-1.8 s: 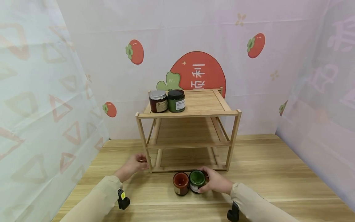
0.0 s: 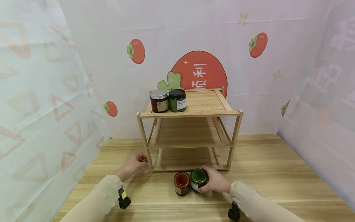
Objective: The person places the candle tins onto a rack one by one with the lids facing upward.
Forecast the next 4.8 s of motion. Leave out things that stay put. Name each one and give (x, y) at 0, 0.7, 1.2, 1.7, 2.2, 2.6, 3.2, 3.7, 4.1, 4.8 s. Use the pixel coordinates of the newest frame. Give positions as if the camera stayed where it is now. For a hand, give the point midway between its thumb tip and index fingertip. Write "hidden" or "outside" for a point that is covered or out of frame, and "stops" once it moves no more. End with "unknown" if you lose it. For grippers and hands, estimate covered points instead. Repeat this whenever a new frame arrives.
green candle jar with black lid: (199, 180) (202, 164) (202, 164) (200, 169) (201, 164) (202, 160) (207, 141) (209, 119) (207, 103) (201, 86)
right hand: (197, 183) (200, 167) (200, 165) (200, 166) (200, 162) (202, 158) (208, 138) (210, 114) (208, 96) (201, 80)

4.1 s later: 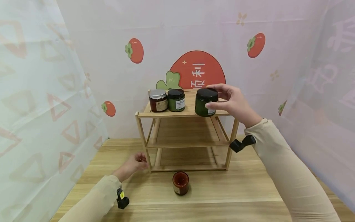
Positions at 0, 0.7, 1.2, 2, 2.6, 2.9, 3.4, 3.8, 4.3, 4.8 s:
green candle jar with black lid: (206, 102) (200, 86) (197, 92) (195, 97) stops
right hand: (207, 96) (200, 80) (197, 87) (196, 92) (195, 93) (194, 94) (194, 95) (194, 95) (194, 93) (196, 89)

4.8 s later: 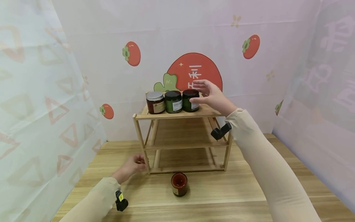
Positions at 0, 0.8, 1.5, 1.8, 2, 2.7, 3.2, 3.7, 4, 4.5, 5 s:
right hand: (192, 91) (200, 93) (197, 120) (191, 139) (188, 147) (181, 173) (181, 176) (179, 182) (178, 184) (178, 187) (179, 188)

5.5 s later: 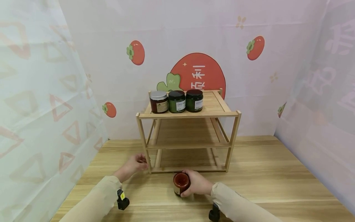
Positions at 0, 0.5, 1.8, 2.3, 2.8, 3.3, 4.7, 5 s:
amber candle jar with black lid: (181, 184) (185, 170) (192, 165) (196, 158) (204, 145) (213, 125) (217, 87) (216, 88)
right hand: (180, 187) (182, 172) (190, 162) (194, 155) (203, 141) (212, 119) (217, 80) (216, 81)

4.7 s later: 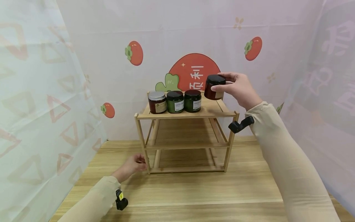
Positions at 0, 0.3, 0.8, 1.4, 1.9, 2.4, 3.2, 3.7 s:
amber candle jar with black lid: (215, 88) (214, 88) (212, 93) (211, 98) stops
right hand: (215, 81) (214, 82) (212, 87) (211, 92) (210, 94) (210, 95) (210, 94) (212, 84)

